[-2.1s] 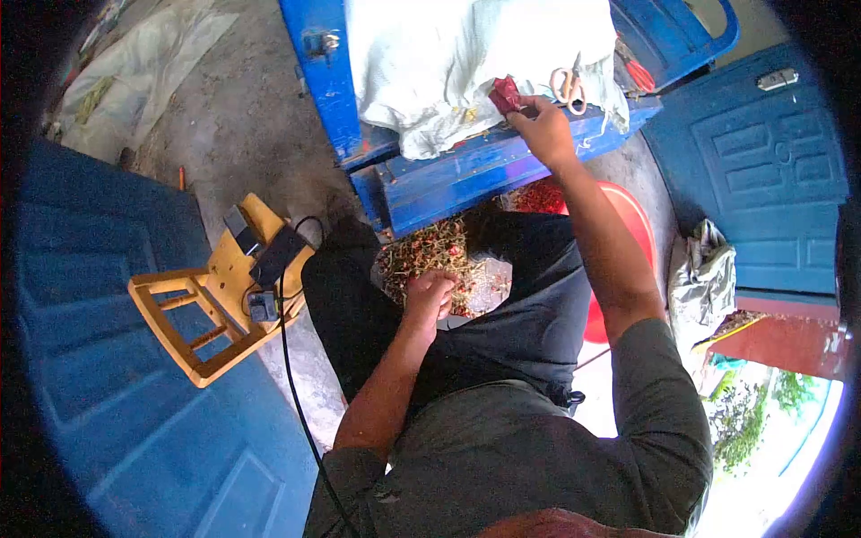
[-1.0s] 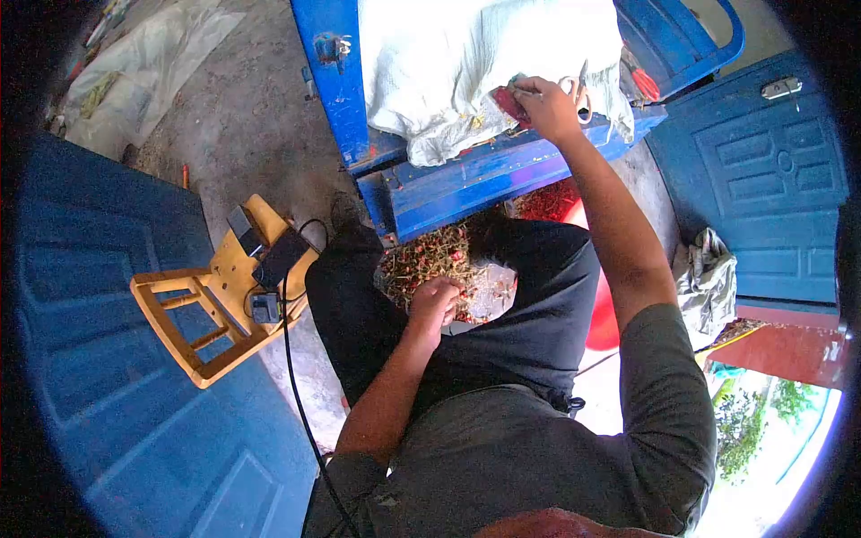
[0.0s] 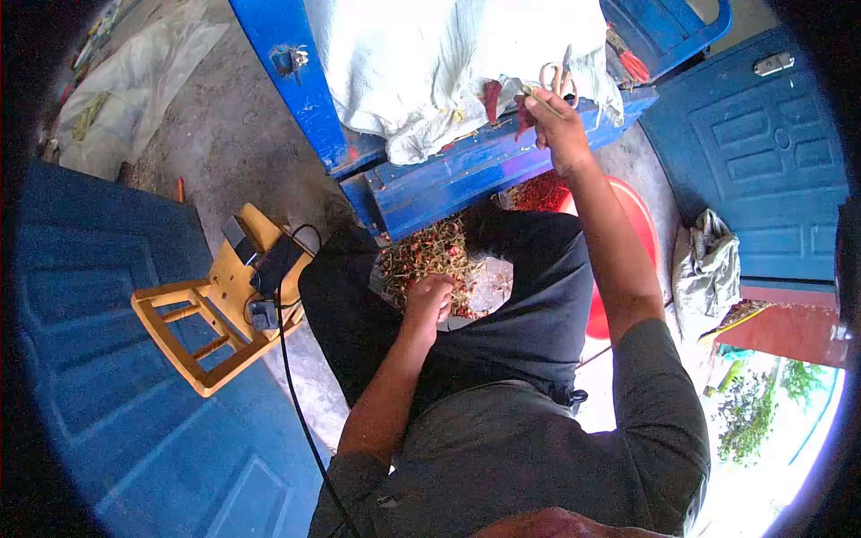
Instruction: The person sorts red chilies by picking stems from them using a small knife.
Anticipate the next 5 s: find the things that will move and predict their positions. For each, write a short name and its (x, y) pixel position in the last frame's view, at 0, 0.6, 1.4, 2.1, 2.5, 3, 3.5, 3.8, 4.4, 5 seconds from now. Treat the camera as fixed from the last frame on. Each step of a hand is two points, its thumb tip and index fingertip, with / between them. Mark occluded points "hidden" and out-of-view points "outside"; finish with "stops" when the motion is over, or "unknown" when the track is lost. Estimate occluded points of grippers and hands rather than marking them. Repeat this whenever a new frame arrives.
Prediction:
dark red chili: (523, 116) hidden hidden (443, 316) (444, 332) (446, 306) hidden hidden hidden (469, 264)
small thin knife: (548, 105) hidden hidden (472, 303) (470, 307) (458, 290) (467, 281) (472, 275) (465, 268) (483, 257)
left hand: (450, 286)/(453, 285) (457, 286)/(460, 285) (437, 276)/(450, 284) (435, 279)/(445, 281) (436, 282)/(448, 290) (443, 279)/(452, 281) (442, 278)/(447, 275) (440, 276)/(449, 277) (445, 275)/(452, 279) (464, 267)/(467, 267)
right hand: (532, 101)/(526, 98) (482, 266)/(475, 259) (475, 316)/(467, 301) (455, 309)/(452, 303) (455, 315)/(453, 310) (453, 292)/(457, 288) (463, 278)/(468, 274) (459, 273)/(459, 269) (458, 270)/(456, 266) (479, 248)/(474, 249)

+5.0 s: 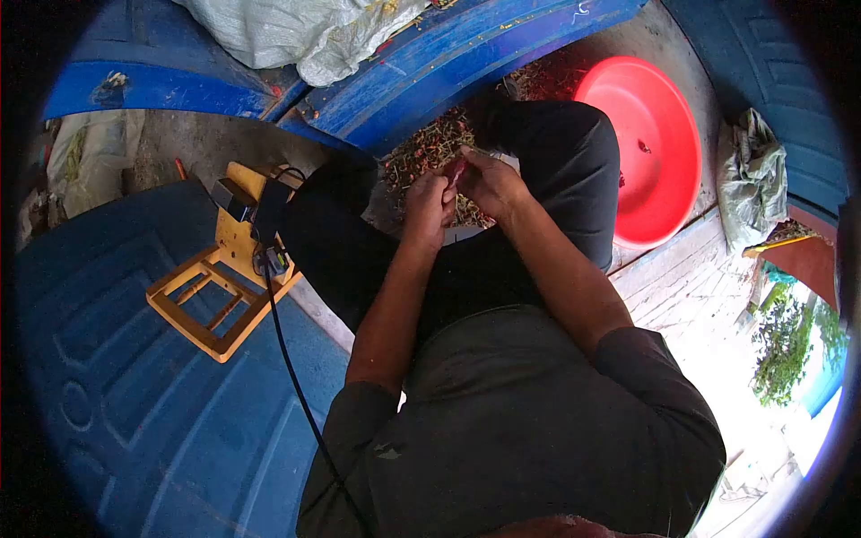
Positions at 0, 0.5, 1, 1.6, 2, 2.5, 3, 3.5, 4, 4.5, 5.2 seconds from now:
dark red chili: (455, 172) (460, 173) (446, 185) (454, 169) (433, 184) (454, 188) hidden hidden hidden (622, 157) (622, 157)
dark red chili: outside outside outside outside outside outside outside outside (446, 89) (426, 224) (430, 210)
small thin knife: (470, 161) (488, 148) (486, 155) (483, 163) (482, 167) hidden hidden hidden hidden hidden hidden
left hand: (445, 178)/(450, 178) (446, 183)/(454, 181) (437, 188)/(441, 189) (439, 181)/(446, 182) (424, 193)/(427, 195) (442, 193)/(450, 195) (446, 197)/(455, 200) (418, 202)/(428, 203) (424, 201)/(436, 205) (413, 192)/(427, 194) (418, 188)/(430, 199)
right hand: (467, 150)/(461, 153) (471, 147)/(465, 152) (442, 171)/(445, 172) (458, 149)/(463, 159) (478, 171)/(472, 156) (459, 180)/(459, 168) (602, 81)/(611, 70) outside (453, 79)/(451, 56) (426, 243)/(417, 224) (433, 199)/(440, 186)

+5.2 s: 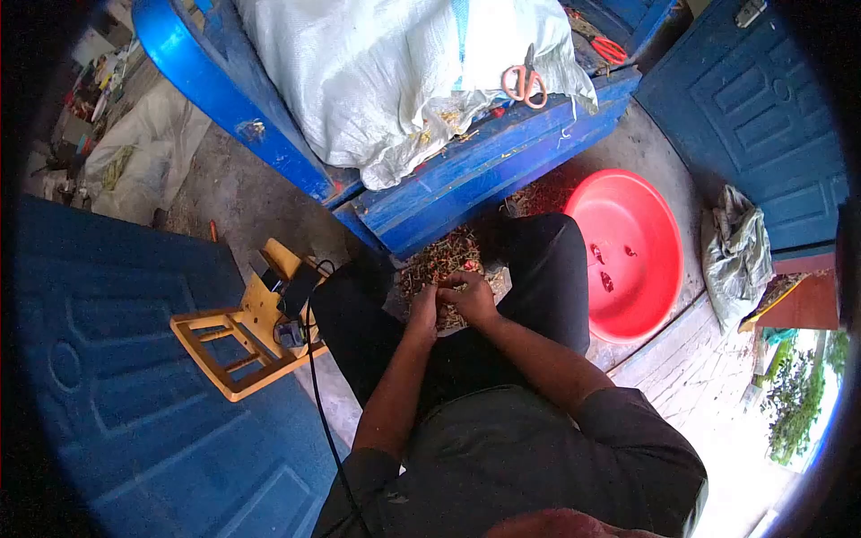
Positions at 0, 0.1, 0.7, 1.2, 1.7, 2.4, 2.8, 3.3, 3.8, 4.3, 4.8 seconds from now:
dark red chili: (442, 300) (442, 298) (445, 291) (448, 285) (451, 279) (454, 272) (434, 281) (441, 282) (602, 220) hidden hidden
left hand: (432, 284)/(441, 294) (434, 284)/(444, 291) (441, 286)/(446, 288) (445, 282)/(445, 286) (449, 283)/(449, 286) (449, 276)/(448, 274) (432, 282)/(435, 277) (435, 282)/(439, 277) (453, 290)/(457, 286) (430, 290)/(433, 286) (429, 292)/(431, 288)
right hand: (444, 291)/(450, 282) (441, 290)/(444, 286) (450, 275)/(446, 278) (449, 273)/(448, 278) (452, 265)/(457, 267) (460, 256)/(462, 267) (482, 243)/(479, 252) (446, 284)/(443, 271) (609, 223)/(614, 205) (451, 71)/(460, 59) (430, 109)/(439, 99)

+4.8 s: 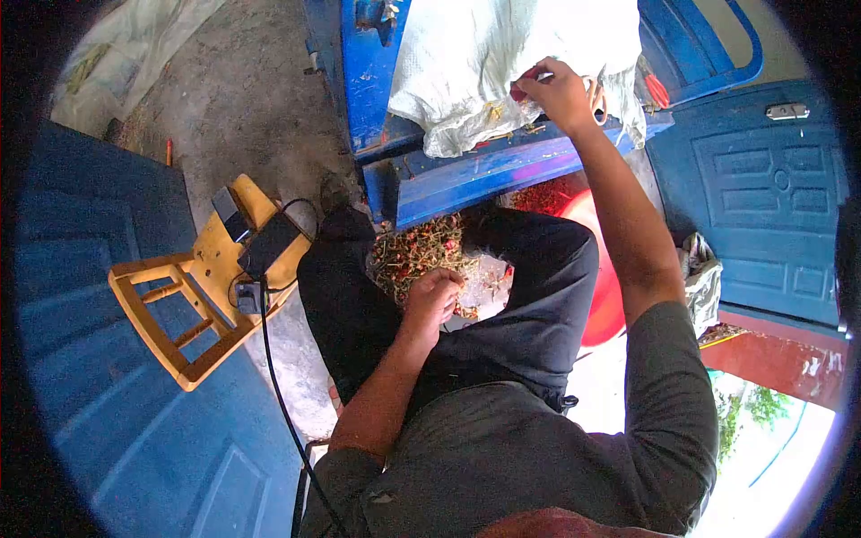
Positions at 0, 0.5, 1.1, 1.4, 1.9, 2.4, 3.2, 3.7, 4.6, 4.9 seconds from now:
broad red chili: (525, 85) (537, 104) (533, 207) (460, 319) (450, 321) hidden hidden (471, 272) (456, 309) (451, 318)
left hand: (458, 288)/(460, 284) (463, 290)/(466, 287) (466, 289)/(469, 287) (457, 286)/(468, 283) (443, 281)/(450, 287) (447, 278)/(459, 283) (451, 273)/(457, 280) (462, 270)/(467, 277) (445, 277)/(456, 278) (445, 273)/(454, 275)
right hand: (521, 88)/(529, 80) (552, 107)/(568, 94) (561, 191)/(546, 179) (482, 328)/(468, 316) (462, 312)/(466, 298) (462, 294)/(470, 286) (462, 276)/(466, 276) (484, 253)/(479, 265) (473, 296)/(466, 300) (466, 311)/(458, 305)

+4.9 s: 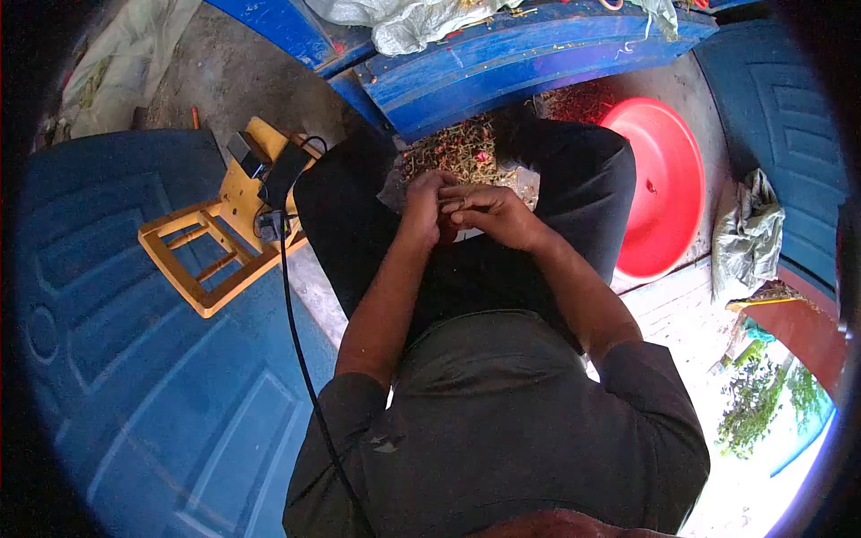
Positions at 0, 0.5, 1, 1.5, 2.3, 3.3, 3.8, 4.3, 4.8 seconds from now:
broad red chili: (447, 226) (445, 218) (440, 210) (451, 189) (468, 182) (464, 178) (465, 195) (487, 188) hidden
small thin knife: (451, 200) (449, 193) (444, 180) hidden hidden hidden hidden hidden hidden
left hand: (442, 178)/(451, 180) (438, 176)/(447, 181) (429, 163)/(442, 166) (443, 160)/(459, 164) (465, 175)/(463, 183) (465, 185)/(473, 186) (465, 192)/(468, 193) (478, 191)/(486, 193) (489, 193)/(495, 194)
right hand: (459, 218)/(450, 211) (454, 205)/(451, 198) (445, 198)/(438, 198) (455, 159)/(452, 164) (471, 159)/(463, 168) (516, 153)/(518, 155) (474, 192)/(472, 182) (508, 191)/(504, 177) (592, 66)/(598, 49)

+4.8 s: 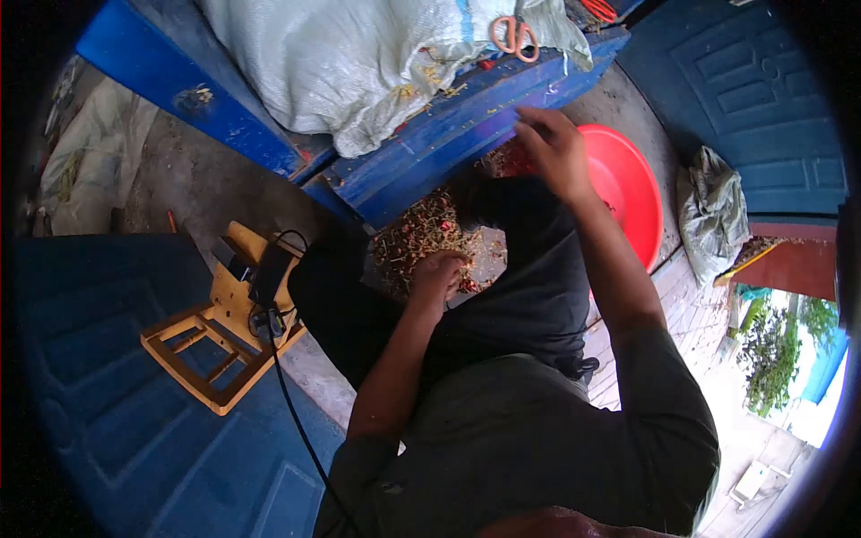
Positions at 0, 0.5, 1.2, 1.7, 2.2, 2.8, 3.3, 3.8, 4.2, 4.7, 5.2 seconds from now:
small red chili: hidden (431, 55) (434, 296) hidden hidden (437, 283) (448, 270) (459, 256) (484, 242) (485, 230) (478, 225)
left hand: (459, 261)/(464, 261) (430, 259)/(435, 258) (425, 257)/(437, 263) (442, 264)/(452, 273) (431, 256)/(442, 266) (430, 267)/(441, 273) (440, 256)/(450, 263) (455, 236)/(463, 250) (472, 217)/(483, 235) (477, 226)/(486, 240) (470, 228)/(487, 235)
right hand: (520, 129)/(523, 111) (435, 63)/(447, 52) (456, 308)/(440, 300) (449, 282)/(452, 273) (440, 270)/(451, 268) (449, 266)/(445, 255) (457, 254)/(451, 256) (468, 233)/(473, 239) (494, 217)/(503, 218) (488, 204)/(490, 218) (510, 172)/(504, 185)

